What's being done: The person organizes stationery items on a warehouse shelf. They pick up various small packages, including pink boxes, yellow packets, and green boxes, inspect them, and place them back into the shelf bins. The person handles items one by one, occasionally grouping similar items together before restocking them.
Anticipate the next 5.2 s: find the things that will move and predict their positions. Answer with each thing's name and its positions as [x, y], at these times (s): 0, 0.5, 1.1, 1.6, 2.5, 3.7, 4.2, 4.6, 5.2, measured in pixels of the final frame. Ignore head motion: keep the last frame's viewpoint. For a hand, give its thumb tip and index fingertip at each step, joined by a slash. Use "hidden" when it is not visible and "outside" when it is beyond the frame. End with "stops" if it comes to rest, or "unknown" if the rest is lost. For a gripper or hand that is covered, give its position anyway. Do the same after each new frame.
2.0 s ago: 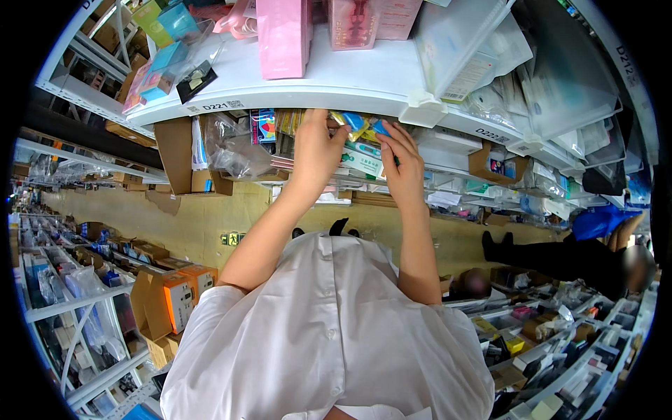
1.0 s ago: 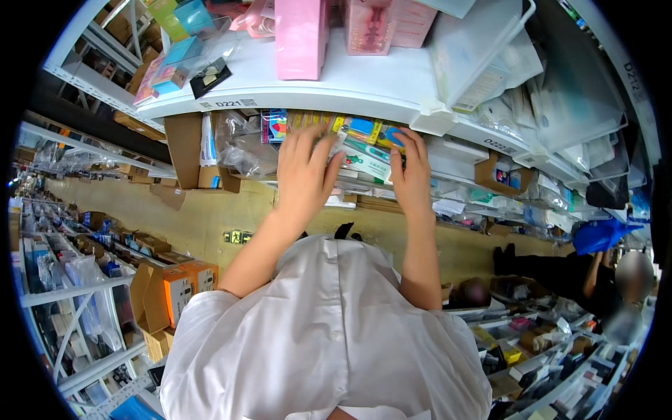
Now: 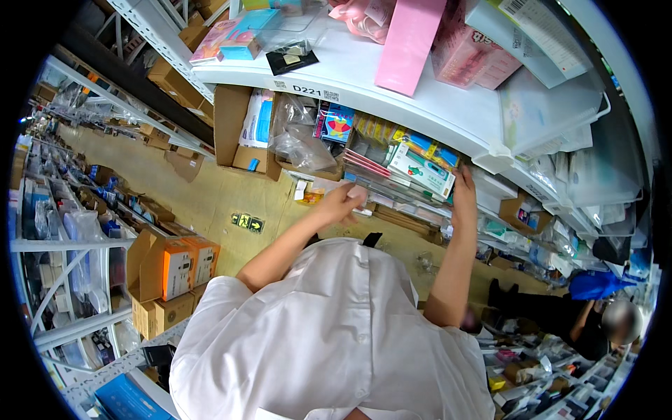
clear bin of green boxes and yellow packets: [402, 161] [404, 163] [404, 160] [405, 160] [402, 161] [400, 169] [435, 202] [447, 214] [438, 192]
yellow and blue packets: [430, 149] [431, 150] [431, 149] [430, 150] [426, 150] [429, 159] [465, 204] [468, 222] [455, 196]
left hand: [364, 200]/[359, 194] [254, 155]/[251, 148] [253, 159]/[251, 155] [244, 143]/[240, 138] [360, 142]/[357, 134] [363, 187]/[367, 186] [355, 202]/[356, 197] [346, 210]/[349, 207] [343, 211]/[346, 206]
right hand: [454, 166]/[461, 162] [457, 167]/[463, 164] [458, 168]/[461, 165] [454, 168]/[461, 164] [452, 169]/[457, 166] [452, 187]/[458, 175] [469, 239]/[482, 230] [459, 256]/[472, 257] [442, 219]/[451, 229]

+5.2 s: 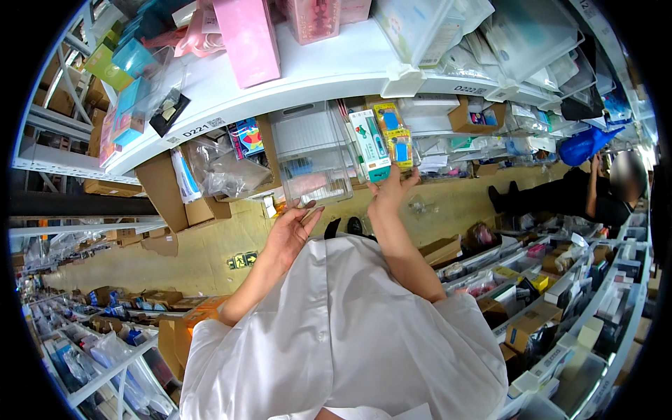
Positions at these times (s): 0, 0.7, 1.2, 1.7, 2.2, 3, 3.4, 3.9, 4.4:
clear bin of green boxes and yellow packets: [378, 142] [378, 128] [374, 126] stops
yellow and blue packets: [396, 136] [395, 126] [388, 124] stops
clear plastic bin: [310, 157] [311, 157] [307, 152] [301, 151] [296, 154] [300, 158] [305, 158] stops
cardboard box of small packages: [235, 161] [235, 161] [235, 161] [235, 161] [235, 161] [238, 160] [242, 173] [229, 176] [229, 176]
crumpled clear plastic bag: [230, 172] [230, 172] [230, 172] [230, 172] [230, 172] [230, 172] [234, 201] [217, 204] [214, 203]
stack of blue packets: [247, 139] [247, 139] [247, 139] [247, 139] [247, 139] [247, 139] [247, 139] [247, 139] [253, 154]
left hand: [301, 210]/[302, 203] [301, 205]/[301, 196] [299, 196]/[299, 190] [295, 188]/[294, 184] [305, 192]/[304, 185] [254, 203]/[246, 189] [260, 226]/[258, 218] [248, 220]/[235, 212] [247, 169]/[244, 130]
right hand: [396, 164]/[413, 168] [390, 148]/[409, 149] [382, 146]/[406, 149] [392, 146]/[403, 152] [346, 176]/[347, 171] [345, 185]/[343, 186] [351, 180]/[348, 184] [346, 180]/[343, 182] [338, 177]/[338, 167]

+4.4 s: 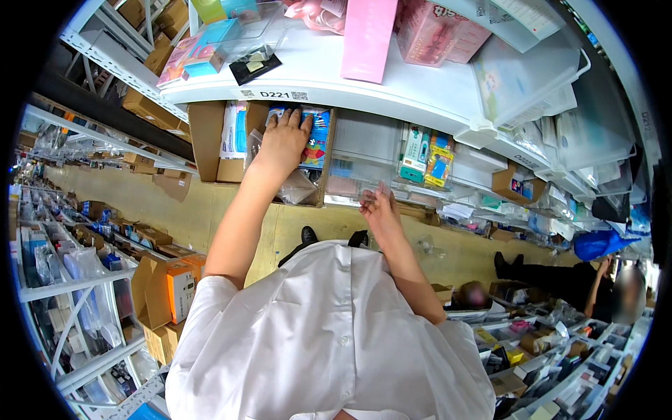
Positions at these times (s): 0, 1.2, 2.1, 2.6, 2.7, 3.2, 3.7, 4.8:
clear plastic bin: [362, 160] [360, 158] [356, 139] stops
stack of blue packets: [310, 139] [301, 150] [325, 197] [316, 196] [316, 197] [315, 201] [309, 198] [323, 210]
blue packet with lips picture: hidden hidden [325, 190] [349, 178] [348, 179] [354, 182] [346, 203] [360, 114]
left hand: [296, 150]/[309, 113] [286, 148]/[283, 134] [315, 203]/[307, 186] [331, 206]/[345, 189] [332, 205]/[349, 190] [322, 204]/[338, 193] [324, 213]/[333, 196] [338, 225]/[343, 211]
right hand: [376, 191]/[378, 183] [388, 198]/[386, 188] [368, 212]/[380, 172] [364, 196]/[373, 186] [364, 196]/[371, 191] [379, 193]/[380, 187] [368, 212]/[372, 175] [364, 118]/[372, 112]

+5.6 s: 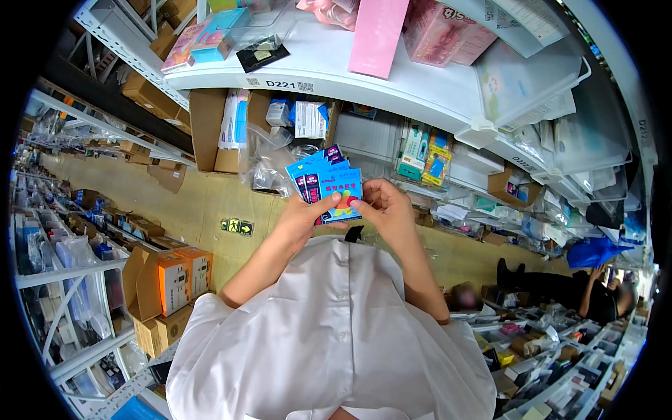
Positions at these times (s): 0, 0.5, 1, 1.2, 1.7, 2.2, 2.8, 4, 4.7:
stack of blue packets: [318, 181] [312, 185] [312, 190] [312, 191] [307, 198] [305, 201] [310, 189] [304, 186] [306, 194]
blue packet with lips picture: [335, 196] [354, 190] [357, 186] [367, 176] [369, 132] [361, 119] [361, 118] [404, 184] [359, 131]
left hand: [336, 194]/[339, 185] [325, 191]/[333, 182] [325, 196]/[333, 187] [317, 197]/[328, 188] [315, 207]/[318, 192] [315, 210]/[317, 194] [320, 198]/[320, 183] [310, 194]/[321, 187] [312, 207]/[317, 195]
right hand: [354, 201]/[360, 192] [370, 195]/[375, 194] [374, 194]/[376, 184] [383, 187]/[385, 177] [382, 144]/[385, 139] [366, 128]/[371, 130] [364, 128]/[378, 121] [388, 179]/[375, 185] [375, 147]/[375, 129]

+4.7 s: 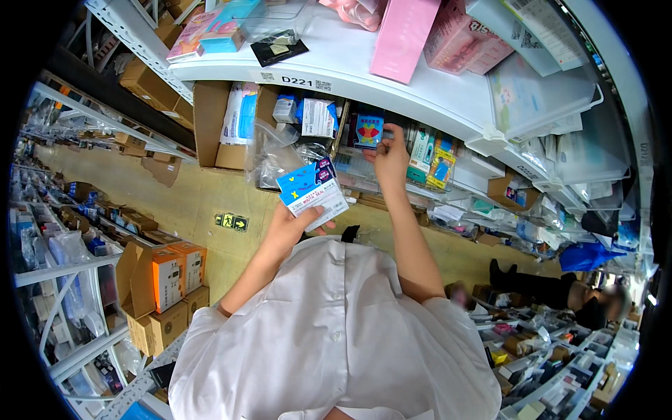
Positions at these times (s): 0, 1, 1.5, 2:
stack of blue packets: [313, 194] [316, 196] [319, 190] [336, 203]
left hand: [319, 207]/[324, 195] [322, 210]/[328, 199] [325, 203]/[328, 192] [314, 201]/[347, 196]
right hand: [380, 148]/[381, 130] [374, 133]/[373, 133] [364, 148]/[366, 140] [360, 206]/[342, 178]

